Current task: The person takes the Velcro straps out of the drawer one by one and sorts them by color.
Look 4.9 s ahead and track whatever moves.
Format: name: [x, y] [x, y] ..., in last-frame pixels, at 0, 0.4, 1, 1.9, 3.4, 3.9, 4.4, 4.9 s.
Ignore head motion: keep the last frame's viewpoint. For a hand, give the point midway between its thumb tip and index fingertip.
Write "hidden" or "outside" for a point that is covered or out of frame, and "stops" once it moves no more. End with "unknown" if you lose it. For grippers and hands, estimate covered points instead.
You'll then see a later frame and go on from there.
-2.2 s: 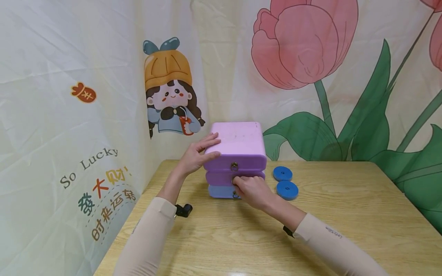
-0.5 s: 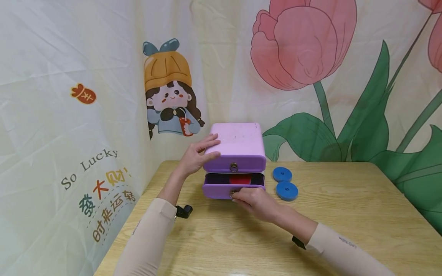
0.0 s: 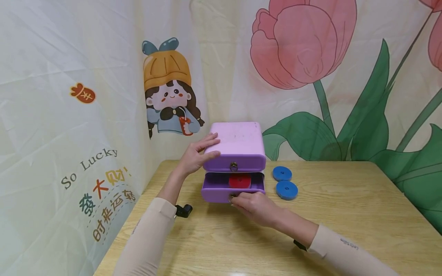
right hand: [221, 204] [220, 207] [219, 207] [225, 187] [225, 189] [224, 185] [228, 182] [232, 179]

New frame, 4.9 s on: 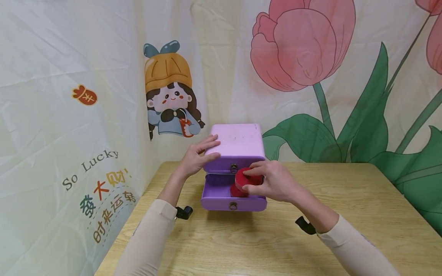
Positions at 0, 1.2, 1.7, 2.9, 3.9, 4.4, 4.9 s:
red Velcro strap roll: [247, 179] [272, 153] [281, 153] [295, 166] [299, 172] stops
right hand: [232, 180] [256, 153] [266, 153] [280, 165] [283, 173] stops

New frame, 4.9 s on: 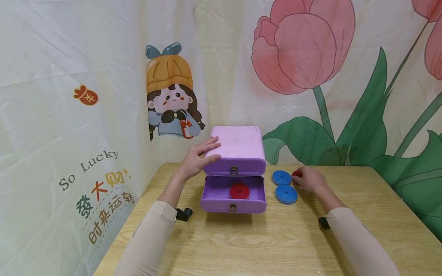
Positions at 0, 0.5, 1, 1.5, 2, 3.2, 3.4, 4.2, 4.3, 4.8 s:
right hand: [282, 174] [273, 159] [261, 149] [248, 153] [242, 157] [228, 180] [226, 186] [225, 190] stops

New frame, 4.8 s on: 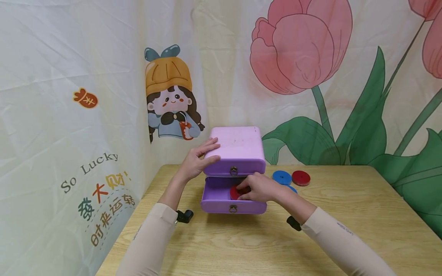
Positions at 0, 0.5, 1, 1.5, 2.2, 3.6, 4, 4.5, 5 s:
red Velcro strap roll: [238, 192] [238, 192] [238, 192] [239, 188] [246, 169] [278, 157] [287, 159] [294, 164] [296, 170]
right hand: [225, 194] [227, 194] [226, 193] [226, 190] [234, 171] [266, 159] [274, 161] [280, 164] [283, 170]

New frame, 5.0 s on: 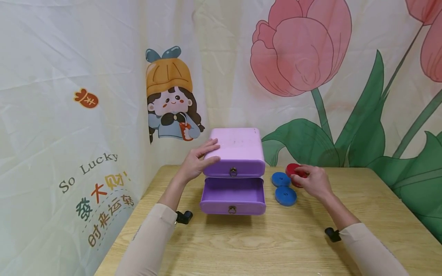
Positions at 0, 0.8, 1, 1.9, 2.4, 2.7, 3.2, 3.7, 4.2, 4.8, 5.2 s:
red Velcro strap roll: [296, 171] [304, 180] [305, 182] [300, 189] [301, 192] [302, 193] stops
right hand: [282, 171] [286, 181] [287, 184] [289, 192] [290, 193] [290, 194] [290, 195] [284, 174] [270, 166] [261, 166] [256, 168]

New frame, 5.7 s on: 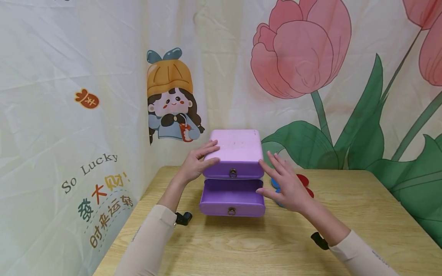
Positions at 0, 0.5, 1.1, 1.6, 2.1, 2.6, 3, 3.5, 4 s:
right hand: [248, 175] [239, 182] [226, 199] [219, 210] [219, 215] [218, 217] [219, 216] [218, 217] [220, 212]

